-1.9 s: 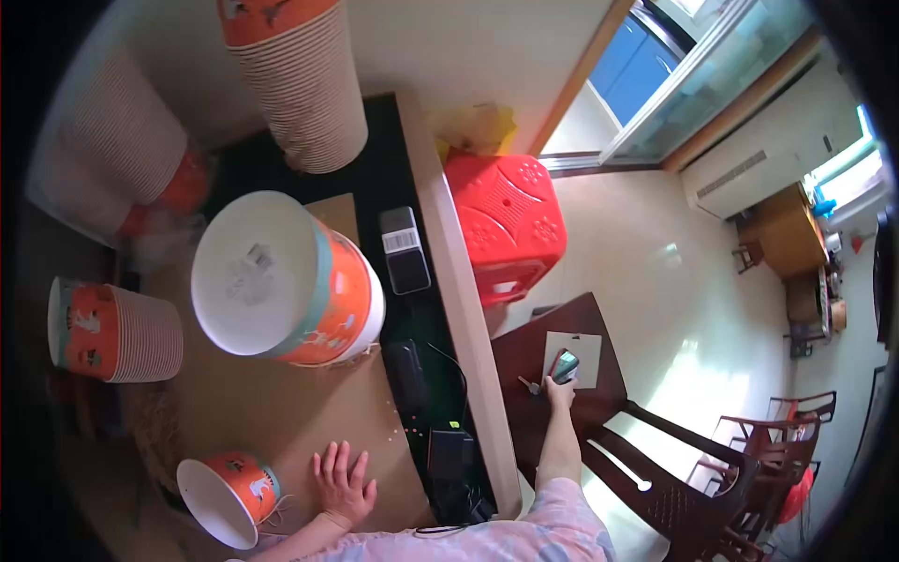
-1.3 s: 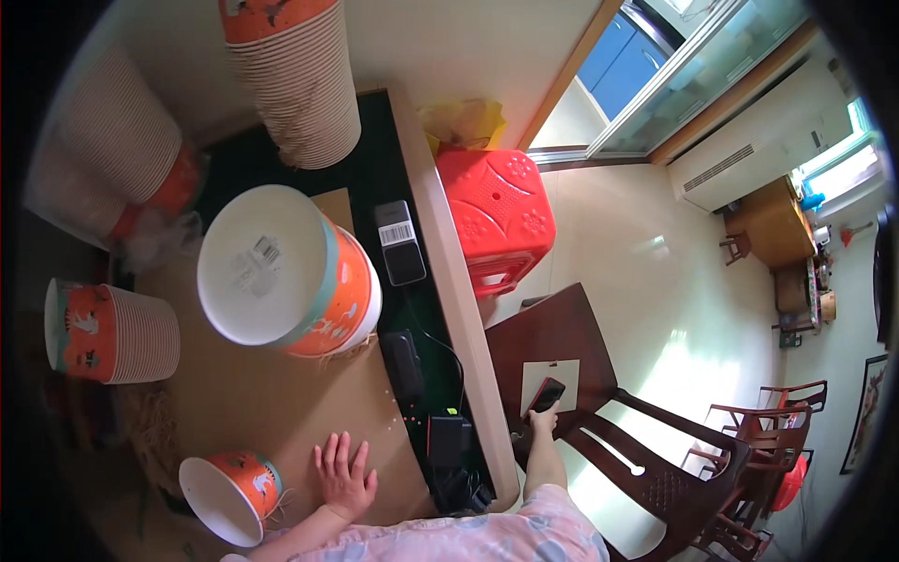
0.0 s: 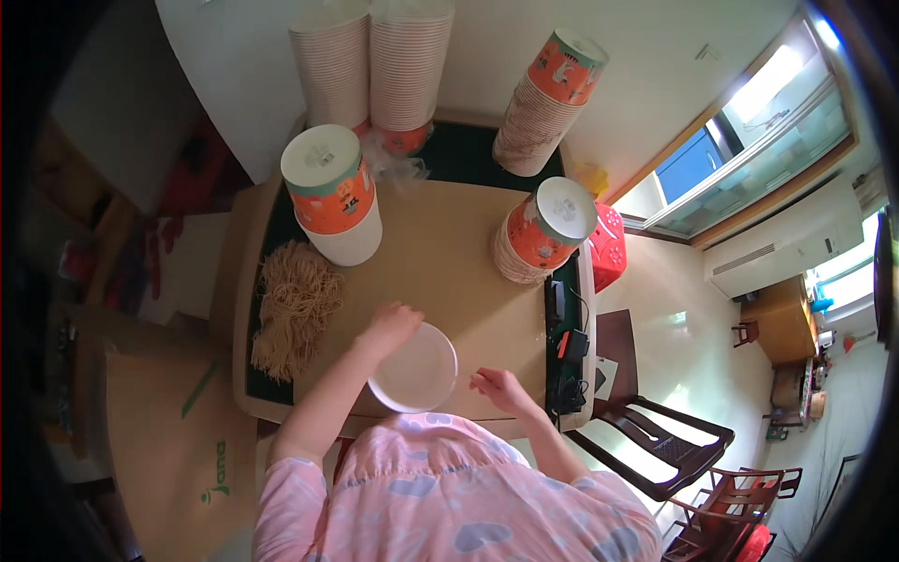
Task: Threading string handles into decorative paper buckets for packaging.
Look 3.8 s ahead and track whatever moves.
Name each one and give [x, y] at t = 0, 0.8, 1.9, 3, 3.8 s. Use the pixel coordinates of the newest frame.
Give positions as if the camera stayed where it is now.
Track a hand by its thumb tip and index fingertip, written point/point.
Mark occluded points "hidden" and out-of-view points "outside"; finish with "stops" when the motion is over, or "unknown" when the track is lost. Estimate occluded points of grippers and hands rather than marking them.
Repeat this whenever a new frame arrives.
orange printed paper bucket: [413, 368] [414, 320] stops
tan string handle: hidden [439, 373] [439, 368] [443, 364] [434, 355]
left hand: [413, 329]/[420, 312] [388, 365]/[372, 327] [430, 376]/[424, 394] [436, 385]/[434, 394] [428, 348]/[430, 336]
right hand: [474, 377]/[472, 384] [459, 406]/[451, 392] [448, 392]/[448, 381] [450, 394]/[450, 388] [441, 356]/[444, 359]

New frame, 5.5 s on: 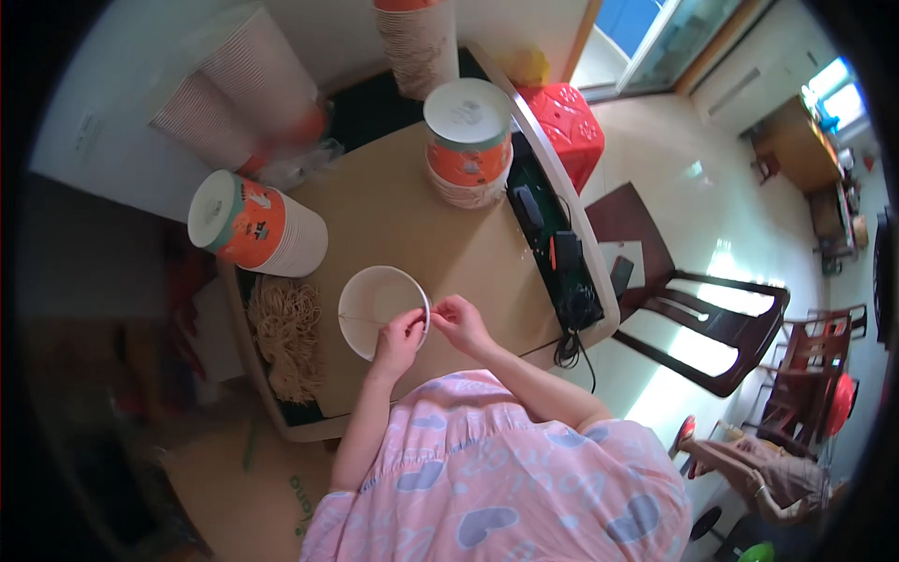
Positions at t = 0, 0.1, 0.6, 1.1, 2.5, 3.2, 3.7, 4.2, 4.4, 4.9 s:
orange printed paper bucket: [384, 312] [390, 312] [401, 318] [405, 316] [399, 322] [396, 326] [398, 325] [396, 327] [405, 322] [398, 325]
tan string handle: [423, 316] [435, 313] [461, 316] [460, 320] [455, 311] [455, 315] [451, 314] [448, 314] [446, 325] [442, 325]
left hand: [421, 322]/[424, 310] [430, 320]/[431, 313] [450, 318]/[448, 317] [448, 318]/[446, 316] [457, 315]/[456, 315] [456, 316]/[453, 318] [451, 318]/[450, 318] [443, 313]/[444, 315] [437, 310]/[443, 321] [435, 312]/[440, 330]
right hand: [430, 314]/[434, 312] [440, 314]/[443, 314] [464, 310]/[463, 311] [472, 312]/[467, 299] [466, 312]/[456, 299] [460, 318]/[460, 314] [456, 316]/[450, 303] [457, 316]/[453, 315] [456, 327]/[452, 324] [451, 331]/[448, 328]

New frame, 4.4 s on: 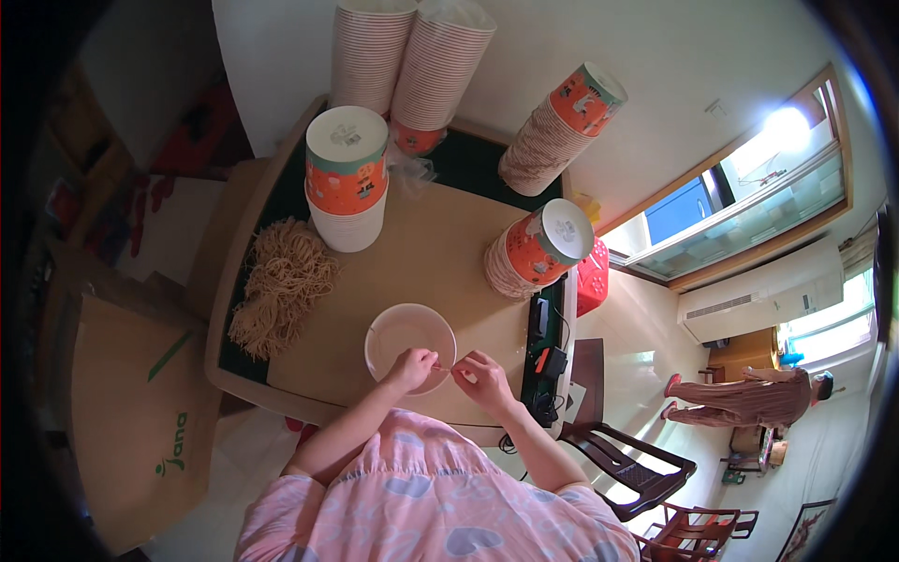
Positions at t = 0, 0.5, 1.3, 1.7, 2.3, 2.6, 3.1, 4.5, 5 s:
left hand: [437, 352]/[434, 364] [439, 353]/[435, 370] [439, 359]/[440, 362] [443, 372]/[444, 368] [439, 369]/[436, 367] [437, 366]/[433, 366] [435, 366]/[433, 364] stops
right hand: [457, 374]/[456, 370] [448, 376]/[449, 371] [447, 367]/[449, 364] [451, 363]/[447, 366] [446, 369]/[445, 362] [447, 366]/[446, 363] [444, 365]/[440, 367] stops

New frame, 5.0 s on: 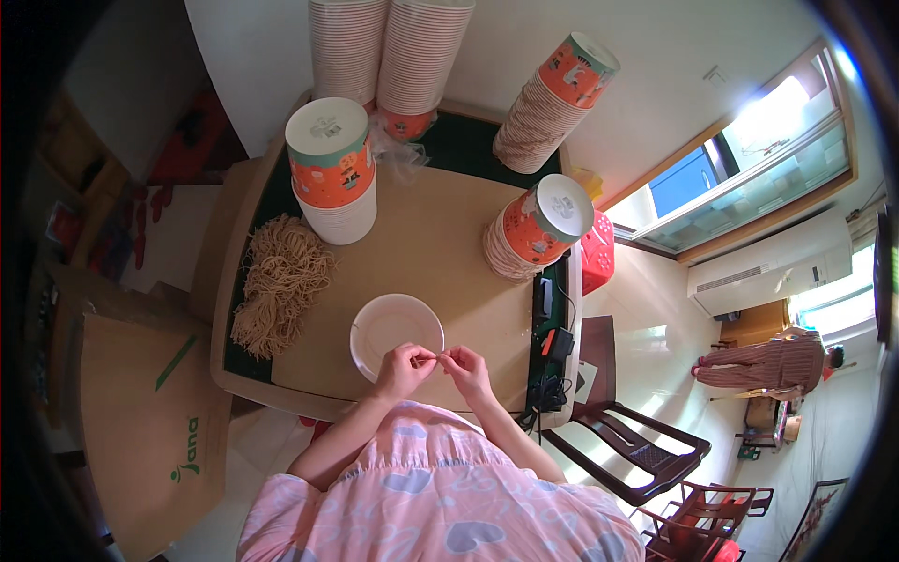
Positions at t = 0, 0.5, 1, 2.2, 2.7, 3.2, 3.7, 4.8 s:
orange printed paper bucket: [396, 339] [396, 340] [396, 339] [393, 340] [392, 342] [391, 343] [391, 343] [381, 351]
tan string handle: [437, 358] [438, 356] [435, 358] [410, 363] [416, 358] [423, 359] [424, 361] [406, 360]
left hand: [433, 360]/[430, 359] [430, 356]/[429, 357] [427, 358]/[428, 359] [400, 369]/[404, 356] [414, 368]/[417, 349] [422, 365]/[422, 354] [413, 365]/[412, 361] [399, 366]/[405, 347]
right hand: [441, 356]/[440, 358] [444, 353]/[446, 352] [440, 359]/[441, 358] outside outside outside [435, 371]/[433, 357] [417, 365]/[420, 362]

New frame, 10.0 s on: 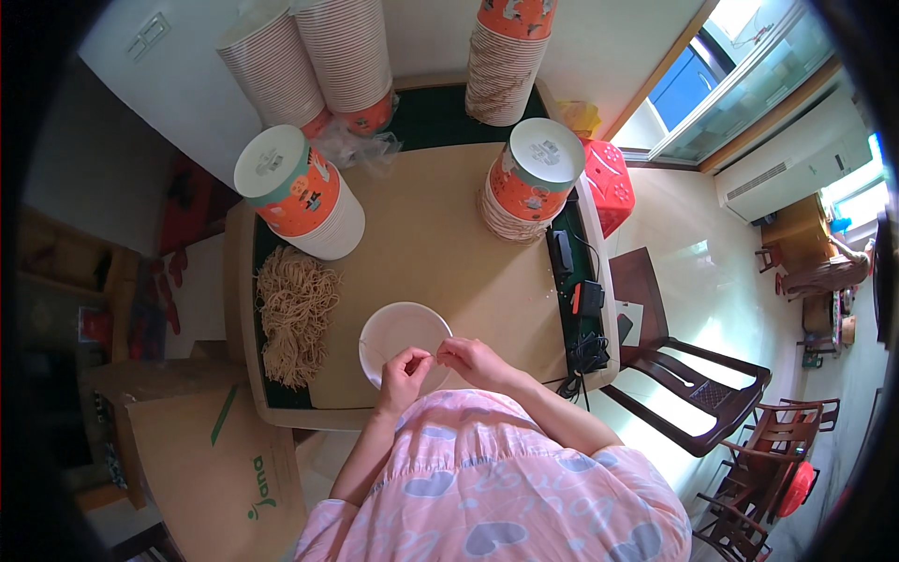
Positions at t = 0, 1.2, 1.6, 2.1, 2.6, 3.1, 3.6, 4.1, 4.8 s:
orange printed paper bucket: [406, 348] [420, 366] [419, 368] [430, 372] [435, 380] [449, 376] [470, 366] [551, 125] [531, 151]
tan string handle: [434, 358] [467, 367] [466, 364] [447, 325] [442, 331] [462, 343] [487, 357] [522, 183] [512, 181]
left hand: [430, 360]/[430, 358] [473, 389]/[474, 393] [465, 387]/[466, 385] [378, 355]/[377, 356] [388, 369]/[391, 351] [401, 361]/[414, 362] [438, 318]/[445, 311] [490, 119]/[496, 104] [418, 277]/[417, 255]
right hand: [443, 360]/[442, 358] [467, 347]/[466, 343] [465, 354]/[466, 345] [456, 321]/[458, 322] [452, 329]/[456, 332] [462, 331]/[455, 334] [491, 298]/[483, 297] [589, 121]/[571, 90] [535, 149]/[531, 129]

